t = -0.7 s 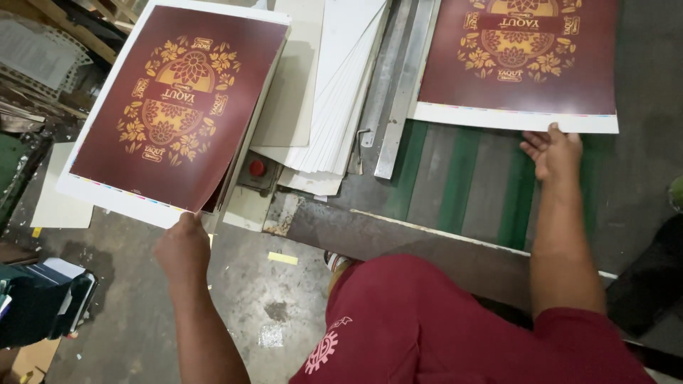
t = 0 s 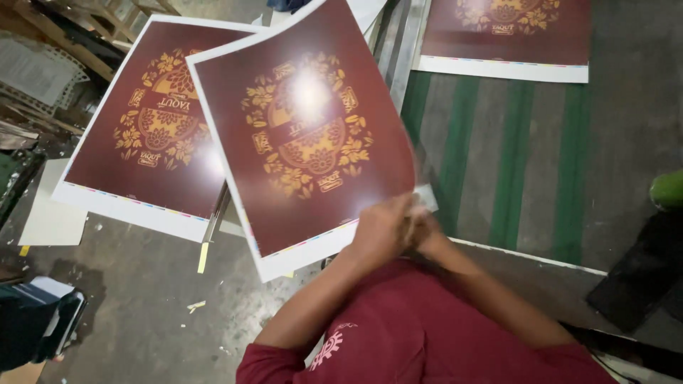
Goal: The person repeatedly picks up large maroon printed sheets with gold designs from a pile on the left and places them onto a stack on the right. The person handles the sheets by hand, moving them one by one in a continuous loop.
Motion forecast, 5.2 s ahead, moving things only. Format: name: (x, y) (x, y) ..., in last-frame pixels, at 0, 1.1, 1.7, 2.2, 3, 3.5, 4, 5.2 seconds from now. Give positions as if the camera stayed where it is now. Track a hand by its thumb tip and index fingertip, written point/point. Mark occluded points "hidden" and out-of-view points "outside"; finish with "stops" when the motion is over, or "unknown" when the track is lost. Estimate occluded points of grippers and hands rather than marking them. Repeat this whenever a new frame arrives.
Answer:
maroon printed sheet with gold design: (305, 126) (498, 121) (484, 116) (502, 74) outside outside hidden hidden
maroon printed sheet with gold design: (169, 109) (169, 109) (200, 114) (195, 106) (269, 25) outside outside outside
maroon printed sheet with gold design: hidden hidden hidden (251, 149) (251, 149) (251, 149) (191, 100) (353, 41)
left hand: (416, 216)/(413, 197) (212, 215)/(190, 204) (221, 209)/(215, 222) (227, 222)/(221, 226) unknown
right hand: (397, 227)/(396, 217) (580, 229)/(593, 217) (553, 220)/(558, 212) (556, 182)/(565, 172) outside (413, 177)/(406, 156) (561, 112)/(563, 106) (431, 185)/(429, 179)

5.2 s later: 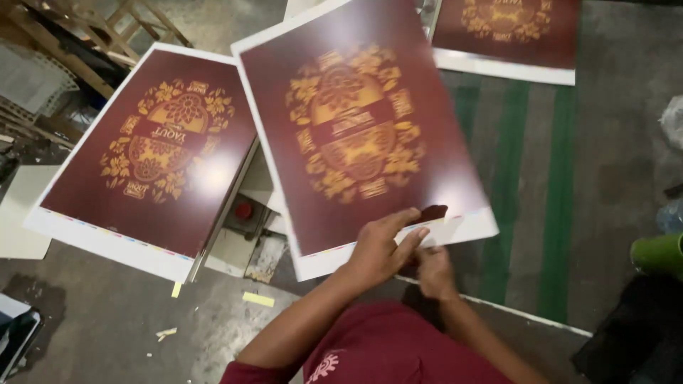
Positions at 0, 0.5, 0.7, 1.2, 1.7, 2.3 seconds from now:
maroon printed sheet with gold design: (354, 126) (507, 142) (498, 134) (488, 89) (482, 28) (482, 28)
maroon printed sheet with gold design: (166, 137) (166, 137) (166, 137) (163, 139) (163, 142) (298, 150)
left hand: (416, 228)/(412, 211) (210, 264)/(161, 258) (195, 274)/(163, 265) (178, 278)/(168, 286) (163, 273)/(154, 283) (404, 260)/(388, 256)
right hand: (418, 246)/(416, 239) (528, 247)/(533, 236) (525, 237)/(533, 225) (506, 179)/(513, 171) (489, 171)/(492, 175) (377, 278)/(375, 258)

